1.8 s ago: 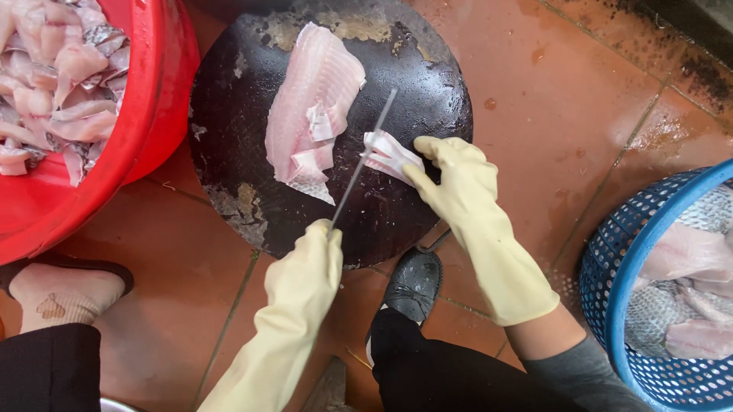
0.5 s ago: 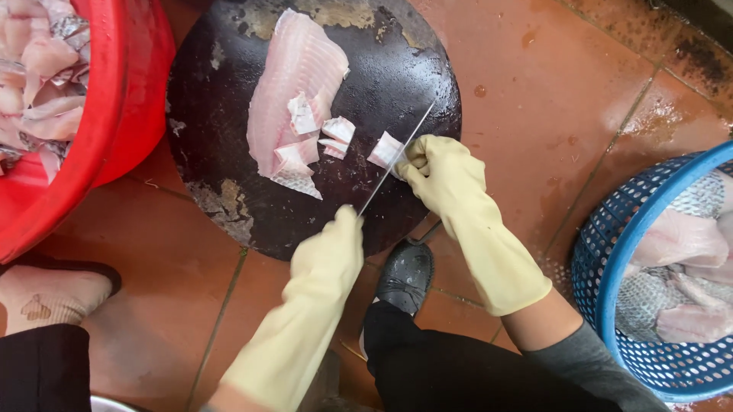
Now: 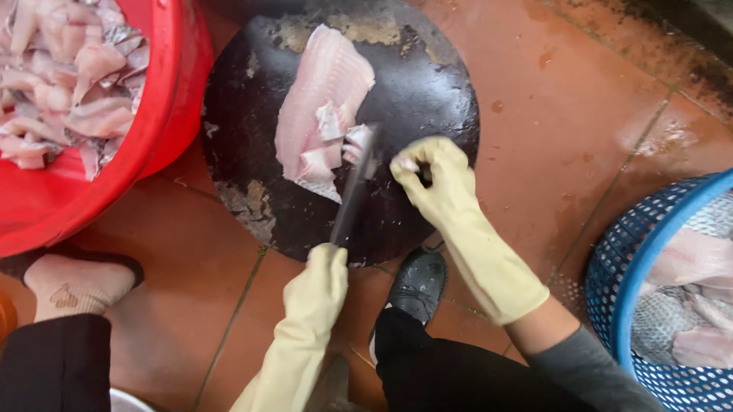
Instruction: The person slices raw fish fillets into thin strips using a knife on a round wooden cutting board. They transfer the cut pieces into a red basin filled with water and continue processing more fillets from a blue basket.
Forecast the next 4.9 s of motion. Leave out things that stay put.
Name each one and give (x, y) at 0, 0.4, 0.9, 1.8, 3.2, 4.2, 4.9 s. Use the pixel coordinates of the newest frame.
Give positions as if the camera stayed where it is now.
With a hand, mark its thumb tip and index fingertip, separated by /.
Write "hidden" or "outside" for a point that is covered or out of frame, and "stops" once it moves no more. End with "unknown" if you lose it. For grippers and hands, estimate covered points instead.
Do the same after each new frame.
steel knife: (356, 187) (305, 194) (342, 225) (209, 27) (347, 174) (353, 181) (328, 178)
pink fish fillet: (323, 103) (323, 103) (323, 103) (315, 112) (386, 167) (387, 167) (380, 172)
small white-pink fish trimmings: (360, 145) (331, 171) (361, 199) hidden hidden hidden hidden
left hand: (342, 252)/(330, 247) (318, 267)/(309, 267) (352, 287)/(352, 297) (255, 117)/(250, 128) (328, 265)/(322, 251) (333, 259)/(324, 253) (322, 262)/(304, 256)
right hand: (389, 171)/(394, 160) (316, 190)/(317, 152) (341, 190)/(350, 183) (305, 76)/(346, 75) (359, 183)/(366, 155) (362, 186)/(371, 146) (370, 182)/(379, 137)

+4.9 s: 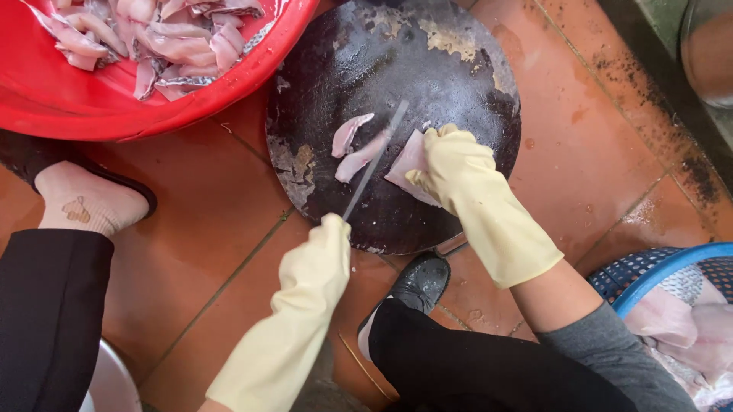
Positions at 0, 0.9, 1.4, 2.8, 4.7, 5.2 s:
steel knife: (374, 162) (376, 179) (447, 118) (423, 162) (474, 125) (423, 199)
pink fish fillet: (426, 169) (431, 168) (433, 170) (442, 172) (455, 182) (454, 183)
left hand: (348, 238)/(329, 229) (346, 258)/(332, 240) (379, 210)/(368, 202) (384, 232)/(376, 225) (404, 188)/(429, 169) (389, 273)/(379, 261)
right hand: (418, 175)/(435, 138) (426, 176)/(443, 136) (431, 177)/(444, 146) (439, 184)/(462, 140) (450, 187)/(465, 155) (464, 186)/(480, 155)

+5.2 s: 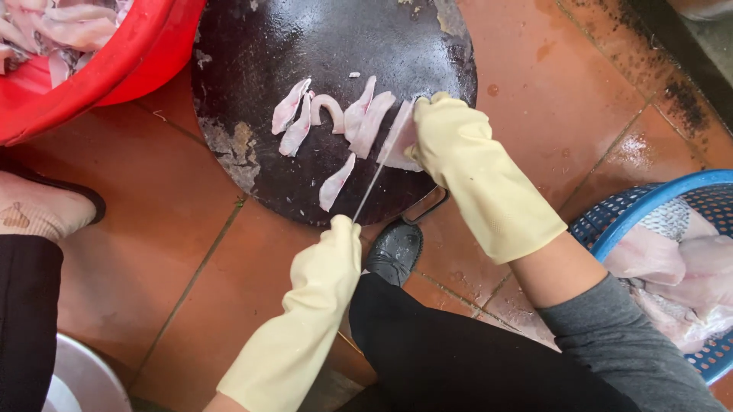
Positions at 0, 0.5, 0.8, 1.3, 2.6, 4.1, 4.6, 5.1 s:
steel knife: (384, 162) (424, 90) (372, 155) (439, 75) (374, 163) (424, 152) (403, 170) (260, 128)
pink fish fillet: (405, 140) (417, 136) (419, 134) (425, 132) (429, 142) (431, 139) (435, 141) (370, 123)
left hand: (355, 244)/(345, 233) (383, 168)/(376, 168) (335, 247)/(342, 227) (378, 155)/(382, 139) (354, 221)/(338, 221) (389, 210)/(373, 210) (375, 224)/(361, 221) (278, 207)/(267, 218)
right hand: (415, 142)/(431, 105) (419, 142)/(430, 106) (426, 147)/(431, 110) (425, 145)/(434, 113) (439, 146)/(450, 110) (449, 149)/(454, 139) (443, 156)/(450, 136) (358, 185)/(363, 163)

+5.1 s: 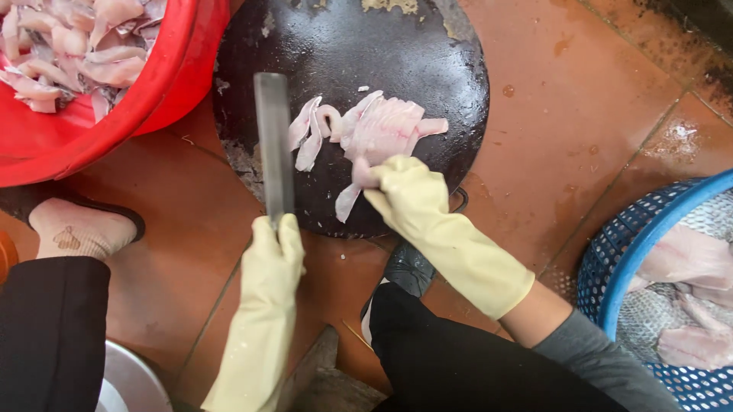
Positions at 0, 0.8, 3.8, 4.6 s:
steel knife: (274, 147) (360, 97) (353, 126) (319, 131)
pink fish fillet: (378, 135) (379, 117) hidden hidden
pale pink fish fillet: (685, 257) (685, 257) (643, 284) (421, 163)
left hand: (294, 221)/(284, 232) (353, 179)/(332, 185) (328, 205)/(320, 183) (305, 201)/(300, 192)
right hand: (370, 196)/(374, 174) (351, 141)/(397, 80) (647, 289)/(648, 279) (422, 173)/(416, 153)

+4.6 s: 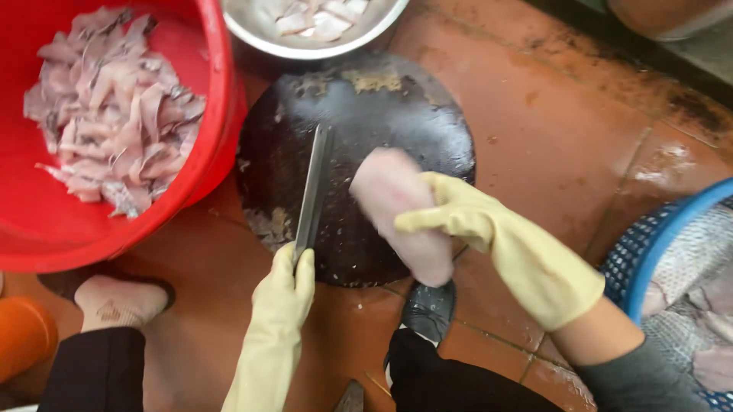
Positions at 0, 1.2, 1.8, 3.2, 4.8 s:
steel knife: (313, 192) (318, 209) (319, 195) (348, 136) (366, 140)
pale pink fish fillet: (403, 215) (372, 205) (339, 205) (344, 214) (358, 210)
left hand: (307, 257)/(301, 249) (314, 279)/(306, 274) (302, 284)/(291, 263) (308, 237)/(315, 219) (319, 245)/(319, 229)
right hand: (407, 223)/(400, 204) (368, 203)/(384, 196) (321, 196)/(332, 162) (342, 198)/(350, 176) (366, 201)/(373, 181)

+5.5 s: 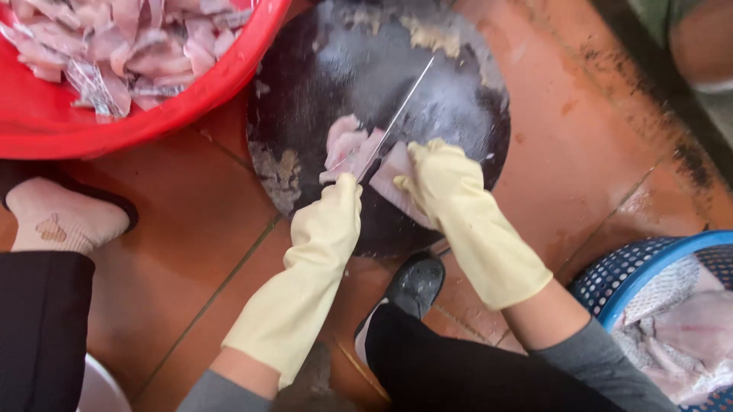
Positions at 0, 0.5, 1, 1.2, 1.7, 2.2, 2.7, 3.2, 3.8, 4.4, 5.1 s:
steel knife: (396, 119) (420, 125) (389, 184) (410, 159) (369, 195) (442, 125) (395, 203) (410, 184) (452, 142) (410, 212) (391, 208)
pale pink fish fillet: (405, 187) (412, 187) (412, 189) (416, 186) (421, 185) (423, 186) (422, 191) (429, 195) (431, 192) (435, 194) (441, 199)
left hand: (357, 193)/(344, 192) (374, 207)/(363, 205) (335, 267)/(328, 250) (371, 227)/(358, 219) (332, 271)/(318, 259) (389, 203)/(381, 192) (355, 274)/(340, 266) (371, 245)/(361, 247) (403, 205)/(392, 206) (375, 275)/(356, 274) (368, 283)/(350, 280)
right hand: (405, 180)/(415, 154) (406, 179)/(417, 157) (418, 181)/(427, 163) (416, 186)/(427, 165) (420, 181)/(435, 157) (417, 186)/(433, 166) (431, 189)/(442, 175) (428, 188)/(441, 165) (435, 186)/(442, 174) (441, 200)/(456, 172) (457, 208)/(467, 180)

